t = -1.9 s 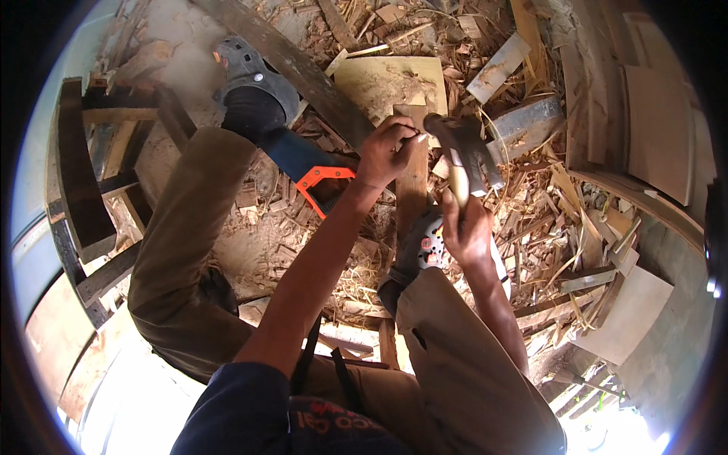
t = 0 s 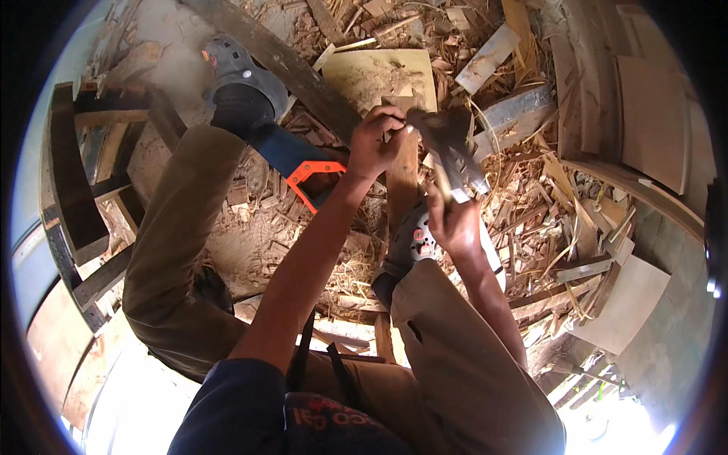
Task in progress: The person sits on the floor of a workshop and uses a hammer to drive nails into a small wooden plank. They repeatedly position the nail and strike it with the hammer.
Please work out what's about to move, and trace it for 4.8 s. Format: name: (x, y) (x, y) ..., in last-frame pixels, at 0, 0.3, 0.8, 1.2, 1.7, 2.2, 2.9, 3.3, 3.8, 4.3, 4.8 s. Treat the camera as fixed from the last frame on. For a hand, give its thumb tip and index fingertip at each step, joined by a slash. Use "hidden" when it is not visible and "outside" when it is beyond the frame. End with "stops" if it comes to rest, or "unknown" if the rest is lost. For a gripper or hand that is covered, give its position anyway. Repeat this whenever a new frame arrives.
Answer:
claw hammer with wooden handle: (445, 176) (436, 168) (466, 180) (471, 167) (442, 171) (439, 169) (442, 165) (448, 177) (452, 174) (441, 168) (452, 184)
left hand: (406, 129)/(399, 127) (407, 129)/(403, 125) (405, 131)/(400, 130) (404, 132)/(401, 112) (371, 78)/(381, 76) (373, 75)/(387, 83) (368, 75)/(384, 80) (361, 74)/(380, 81) (372, 72)/(395, 87) (381, 69)/(395, 93) (381, 67)/(393, 89)
right hand: (433, 188)/(443, 169) (429, 190)/(444, 177) (435, 192)/(444, 175) (451, 187)/(455, 192) (426, 190)/(438, 194) (429, 184)/(439, 180) (435, 182)/(440, 190) (430, 193)/(441, 177) (435, 190)/(443, 167) (434, 190)/(441, 175) (430, 201)/(432, 181)

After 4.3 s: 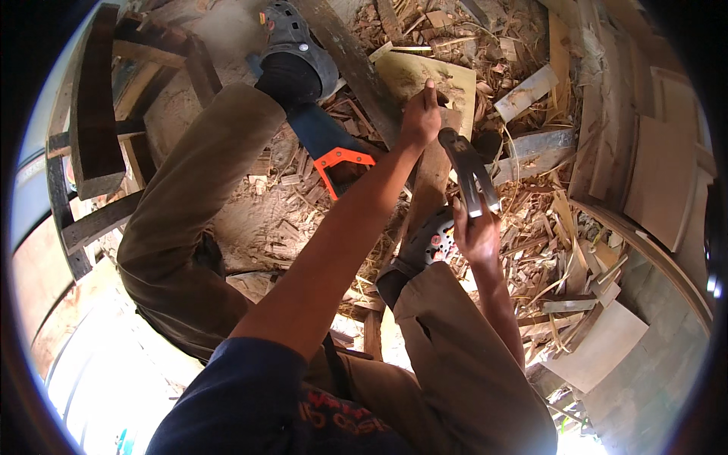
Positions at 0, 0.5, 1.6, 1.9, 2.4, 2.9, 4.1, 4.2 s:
claw hammer with wooden handle: (470, 188) (482, 205) (491, 219) (492, 231) (483, 231) (506, 240) (531, 213) (559, 233)
short brown wooden plank: (422, 210) (422, 210) (422, 210) (422, 210) (422, 210) (428, 201) (422, 209) (442, 230)
left hand: (434, 81)/(438, 106) (434, 79)/(436, 102) (449, 130)/(447, 122) (433, 136)/(433, 133) (410, 104)/(408, 104) (434, 101)/(418, 92) (412, 203)/(419, 202) (413, 215)/(414, 212)
right hand: (460, 206)/(468, 194) (459, 216)/(465, 198) (479, 229)/(476, 240) (485, 242)/(471, 246) (475, 241)/(460, 255) (498, 254)/(479, 266) (529, 227)/(524, 238) (544, 242)/(546, 253)

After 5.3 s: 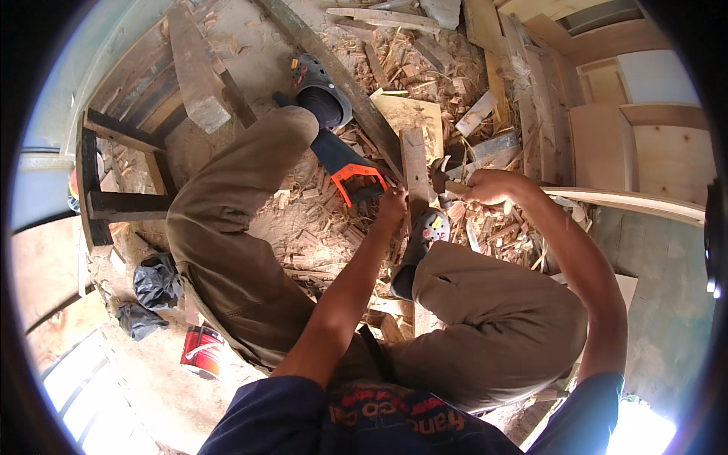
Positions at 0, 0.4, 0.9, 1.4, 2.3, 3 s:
claw hammer with wooden handle: (455, 187) (441, 173) (417, 169) (446, 204) (440, 187) (448, 196)
left hand: (401, 189)/(401, 191) (390, 191)/(394, 194) (379, 174)/(384, 180) (396, 180)/(399, 187) (372, 175)/(373, 172) (400, 158)/(394, 153)
right hand: (460, 195)/(476, 205) (443, 172)/(451, 174) (429, 170)/(433, 172) (441, 222)/(451, 227) (437, 203)/(434, 212) (441, 204)/(439, 220)

